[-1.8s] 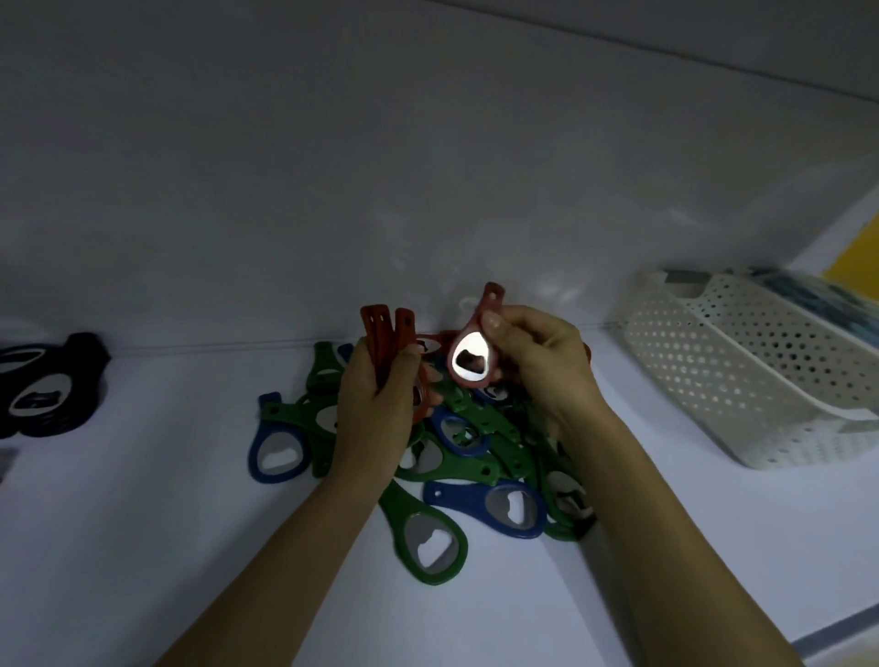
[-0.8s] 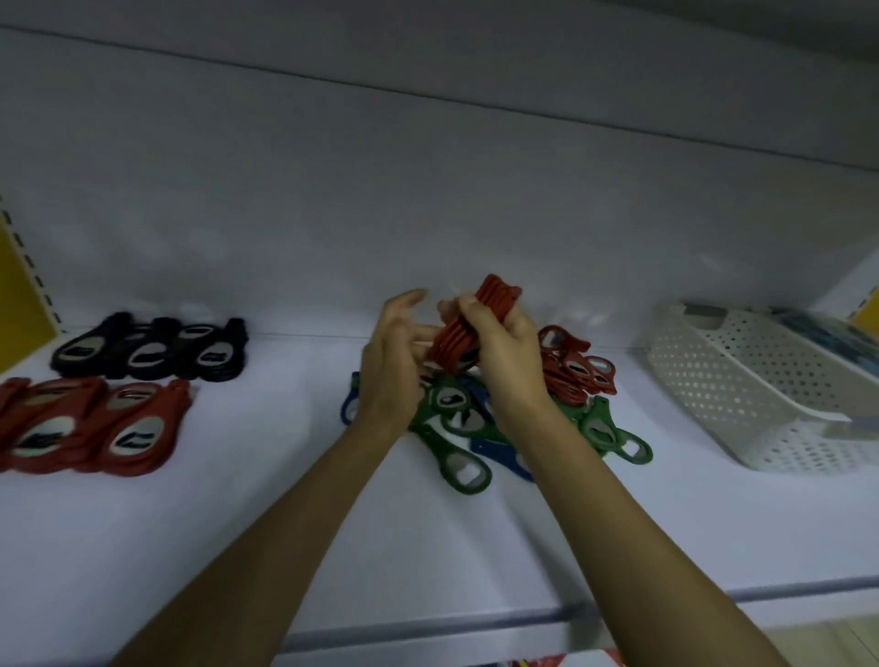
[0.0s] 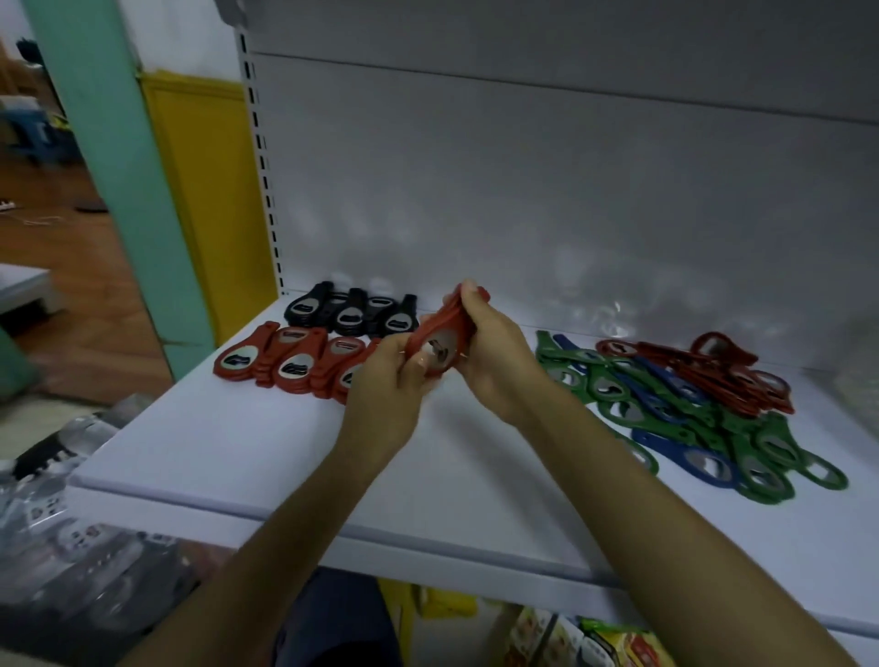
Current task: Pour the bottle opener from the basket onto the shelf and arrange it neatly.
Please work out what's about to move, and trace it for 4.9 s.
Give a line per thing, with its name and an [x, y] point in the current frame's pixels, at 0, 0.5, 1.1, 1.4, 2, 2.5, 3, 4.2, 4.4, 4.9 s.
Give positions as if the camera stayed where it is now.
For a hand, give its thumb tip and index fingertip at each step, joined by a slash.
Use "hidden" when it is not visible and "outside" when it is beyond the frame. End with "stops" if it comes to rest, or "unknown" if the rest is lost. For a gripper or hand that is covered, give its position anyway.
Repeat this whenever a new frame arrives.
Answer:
stack of red bottle openers: [444, 337] [411, 373] [405, 378] [406, 375] [398, 372] stops
left hand: [422, 348]/[433, 341] [353, 388]/[371, 364] [395, 420]/[373, 371] [394, 424]/[387, 379] [389, 411]/[393, 372] [382, 404]/[390, 393] [387, 392]/[404, 367] [668, 387]/[663, 380] [668, 383]/[665, 372] [645, 324]/[650, 325]
right hand: [455, 289]/[436, 305] [410, 380]/[401, 359] [451, 385]/[413, 354] [422, 385]/[425, 341] [410, 372]/[411, 339] [420, 374]/[417, 372] [412, 368]/[424, 358] [725, 388]/[738, 394] [707, 369]/[713, 380] [654, 346]/[643, 338]

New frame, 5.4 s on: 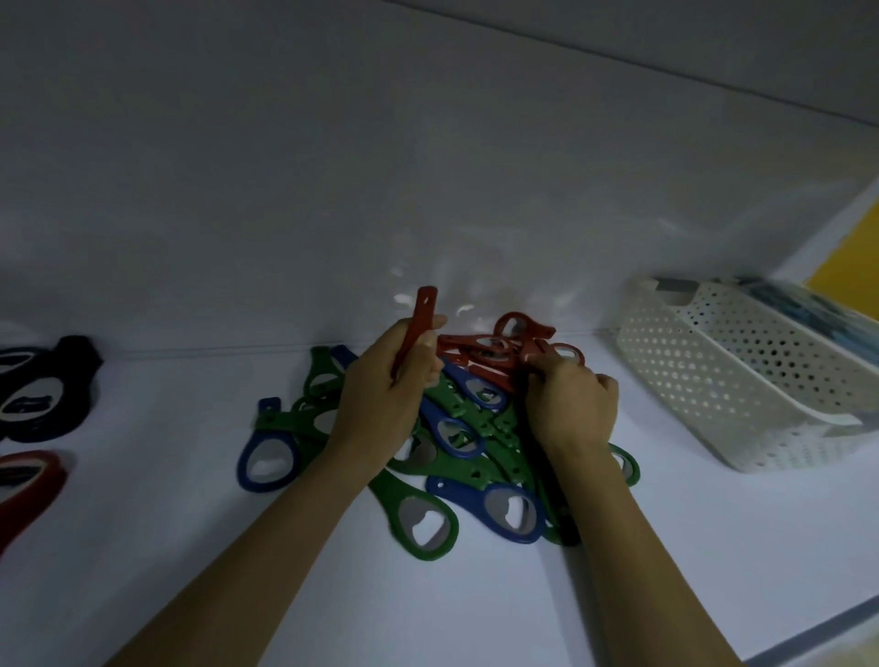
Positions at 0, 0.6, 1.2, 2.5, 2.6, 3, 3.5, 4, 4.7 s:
stack of red bottle openers: [416, 330] [422, 354] [423, 352] [412, 342] [411, 352] [409, 354] [412, 350] [403, 343] [367, 324]
left hand: [427, 334]/[447, 321] [430, 358]/[431, 332] [452, 378]/[440, 339] [439, 338]/[438, 347] [409, 332]/[427, 342] [422, 350]/[426, 335] [434, 363]/[433, 336] [433, 358]/[424, 324] [312, 316]/[349, 302]
right hand: [543, 374]/[528, 363] [499, 366]/[496, 366] [496, 351]/[498, 327] [498, 323]/[491, 330] [492, 319]/[482, 313] [467, 345]/[432, 326] [496, 351]/[491, 351] [443, 343]/[446, 350] [320, 280]/[292, 319]

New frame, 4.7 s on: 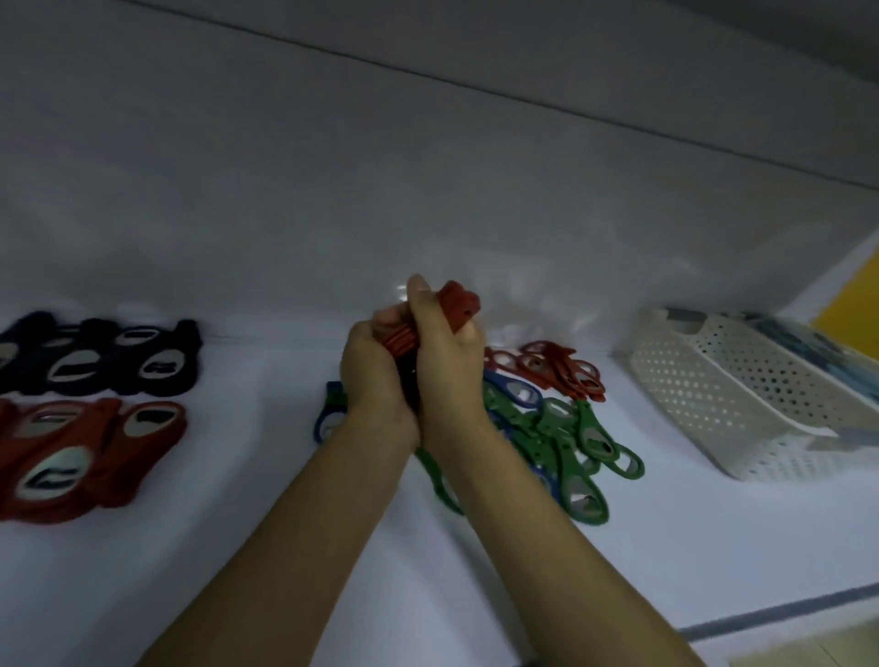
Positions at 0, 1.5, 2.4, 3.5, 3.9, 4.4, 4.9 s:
stack of red bottle openers: [431, 320] [186, 454] [184, 462] [177, 455] stops
left hand: [387, 313]/[417, 304] [162, 498]/[147, 407] [197, 458]/[186, 369] [438, 349]/[447, 356] [416, 328]/[424, 325] [408, 334]/[428, 310] [384, 332]/[409, 336]
right hand: [401, 285]/[386, 310] [172, 418]/[206, 443] [226, 407]/[251, 402] [452, 347]/[459, 357] [433, 349]/[416, 340] [470, 352]/[474, 354] [492, 326]/[494, 312]

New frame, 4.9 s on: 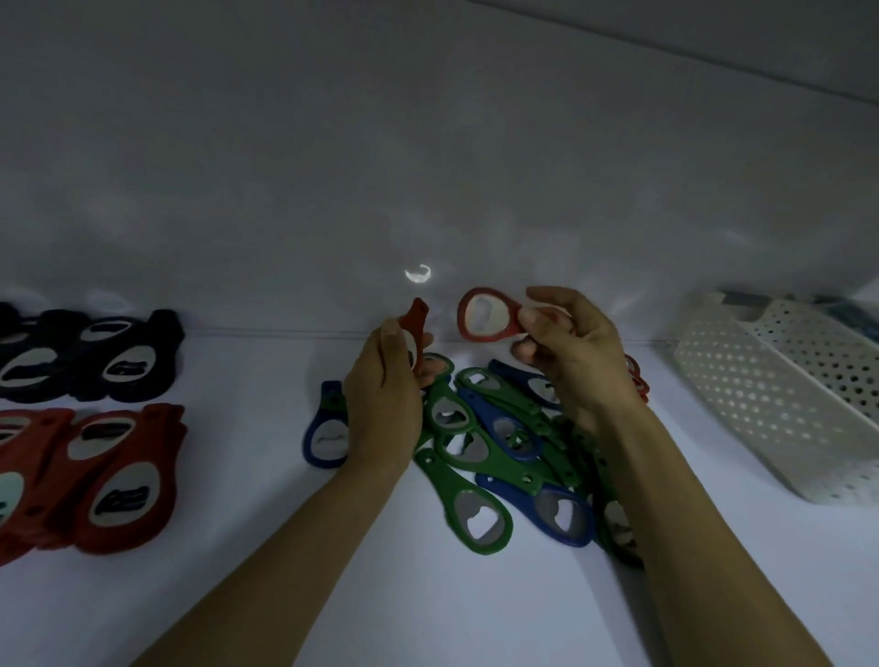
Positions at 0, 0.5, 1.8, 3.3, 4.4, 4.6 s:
stack of red bottle openers: [412, 334] [456, 344] [405, 327] [420, 335] [389, 321] [304, 369]
left hand: [387, 325]/[418, 328] [457, 353]/[467, 330] [416, 334]/[415, 316] [441, 341]/[423, 317] [316, 312]/[378, 307] [271, 359]/[323, 347]
right hand: [517, 318]/[520, 300] [536, 322]/[553, 313] [483, 336]/[464, 327] [546, 326]/[529, 325] [333, 278]/[335, 318] [233, 324]/[258, 330]

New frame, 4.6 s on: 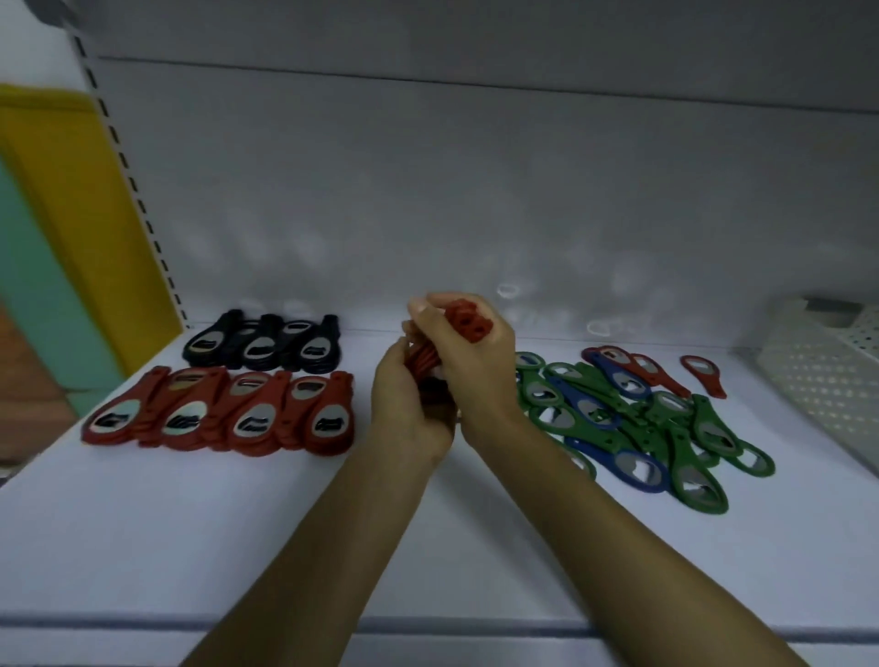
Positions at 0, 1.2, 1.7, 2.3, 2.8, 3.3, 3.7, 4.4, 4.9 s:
stack of red bottle openers: [446, 340] [358, 404] [367, 416] [370, 415] [379, 415] [373, 411] [364, 412] [373, 419] [366, 408]
left hand: [422, 335]/[456, 327] [329, 441]/[325, 442] [330, 436]/[331, 413] [348, 455]/[359, 427] [350, 452]/[352, 416] [347, 457]/[346, 420] [354, 464]/[352, 424] [368, 457]/[355, 423] [363, 456]/[360, 421]
right hand: [411, 306]/[421, 312] [368, 430]/[366, 401] [416, 419]/[376, 405] [371, 413]/[375, 384] [402, 391]/[394, 355] [373, 370]/[376, 357] [384, 363]/[389, 363] [375, 379]/[370, 396] [371, 386]/[389, 369]

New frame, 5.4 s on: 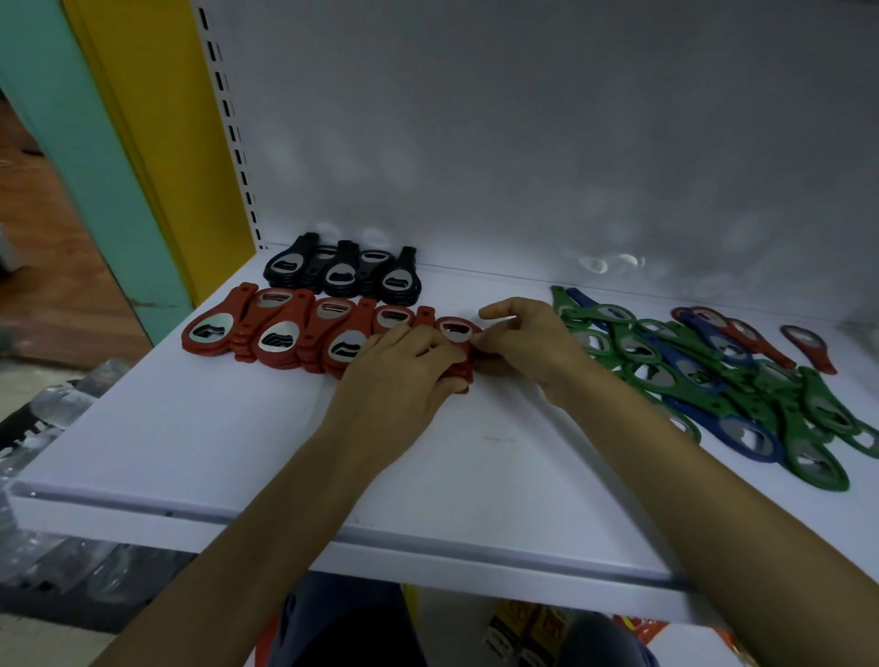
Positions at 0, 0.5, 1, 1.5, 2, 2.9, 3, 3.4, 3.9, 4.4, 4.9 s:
red bottle opener: [808, 345] [808, 345] [808, 345] [808, 345] [823, 336] [693, 330] [673, 325] [644, 291] [644, 291] [672, 279] [663, 276]
red bottle opener: [755, 341] [755, 341] [755, 341] [755, 341] [755, 341] [732, 324] [729, 322] [719, 315] [718, 313] [686, 319] [668, 295]
left hand: [453, 383]/[453, 357] [449, 371]/[446, 366] [444, 379]/[449, 367] [622, 370]/[617, 346] [752, 365]/[752, 354] [688, 326]/[696, 257] [684, 314]/[690, 275] [671, 299]/[679, 287] [671, 303]/[677, 297] [674, 254]/[708, 298] [698, 298]/[702, 293]
right hand: [473, 338]/[478, 318] [483, 345]/[472, 324] [494, 342]/[502, 352] [639, 329]/[624, 324] [805, 351]/[812, 341] [700, 309]/[693, 302] [712, 283]/[698, 285] [740, 304]/[722, 299] [739, 320]/[748, 315] [720, 306]/[706, 298] [748, 284]/[731, 287]

